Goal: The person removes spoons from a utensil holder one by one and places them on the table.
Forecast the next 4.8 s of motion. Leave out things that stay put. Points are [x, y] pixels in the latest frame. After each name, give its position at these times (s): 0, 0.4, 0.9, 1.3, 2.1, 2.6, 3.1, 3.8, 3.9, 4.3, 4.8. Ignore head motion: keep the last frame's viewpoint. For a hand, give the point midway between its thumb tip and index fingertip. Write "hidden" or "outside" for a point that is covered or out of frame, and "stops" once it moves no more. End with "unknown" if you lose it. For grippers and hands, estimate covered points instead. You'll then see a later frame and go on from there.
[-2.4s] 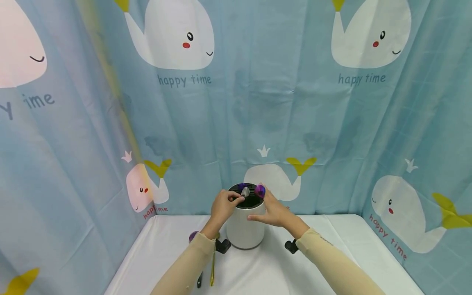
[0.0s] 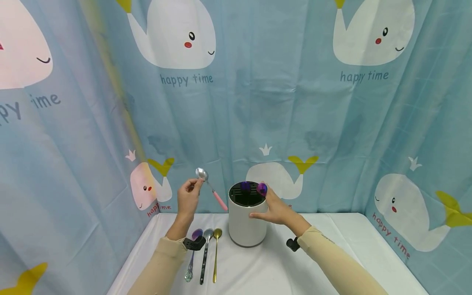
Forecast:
pink-handled silver spoon: [212, 188] [208, 199] [199, 214] [190, 226] [185, 244] [183, 249] [182, 249] [181, 257] stops
left hand: [196, 183] [195, 189] [188, 201] [182, 212] [179, 231] [177, 238] [177, 240] [173, 235] unknown

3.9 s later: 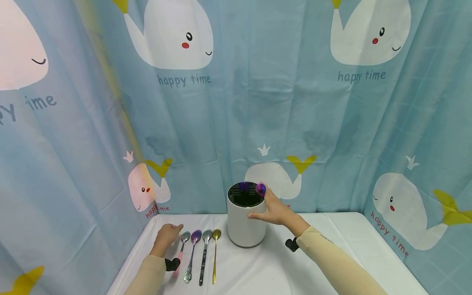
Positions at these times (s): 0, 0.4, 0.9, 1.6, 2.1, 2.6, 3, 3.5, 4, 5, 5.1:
dark purple spoon: [244, 186] [244, 186] [244, 186] [244, 186] [244, 186] [243, 187] [243, 189] [244, 190] [239, 187] [223, 183] [221, 183]

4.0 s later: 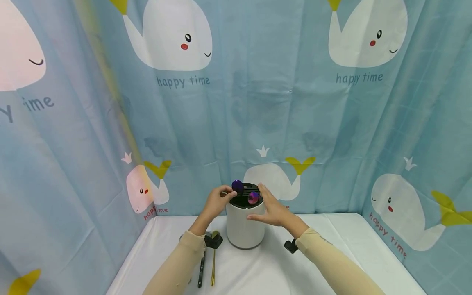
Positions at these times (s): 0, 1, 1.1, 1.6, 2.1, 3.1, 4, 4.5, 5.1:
dark purple spoon: [238, 188] [221, 185] [220, 185] [210, 181] [200, 198] [172, 237] [170, 249] [168, 255] [169, 258]
left hand: [231, 195] [208, 183] [205, 182] [193, 177] [187, 183] [165, 217] [163, 233] [162, 240] [162, 244]

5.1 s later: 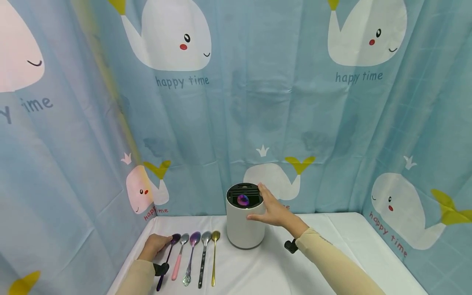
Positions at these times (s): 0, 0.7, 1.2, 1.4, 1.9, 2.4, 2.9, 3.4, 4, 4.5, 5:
iridescent blue-handled spoon: [243, 200] [243, 200] [243, 200] [243, 200] [243, 200] [243, 200] [243, 200] [242, 200] [236, 192] [227, 189] [217, 187]
left hand: [162, 244] [177, 222] [199, 209] [208, 203] [228, 200] [234, 203] [234, 206] [234, 206] [226, 194] [210, 187] [198, 185]

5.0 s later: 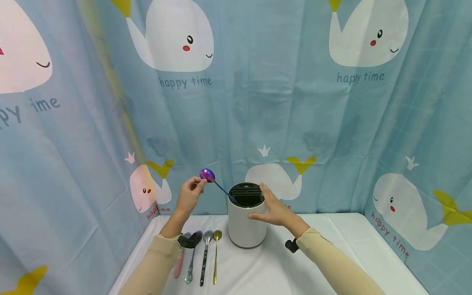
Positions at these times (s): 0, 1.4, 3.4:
iridescent blue-handled spoon: [219, 186] [186, 220] [161, 251]
left hand: [200, 184] [177, 201] [154, 238]

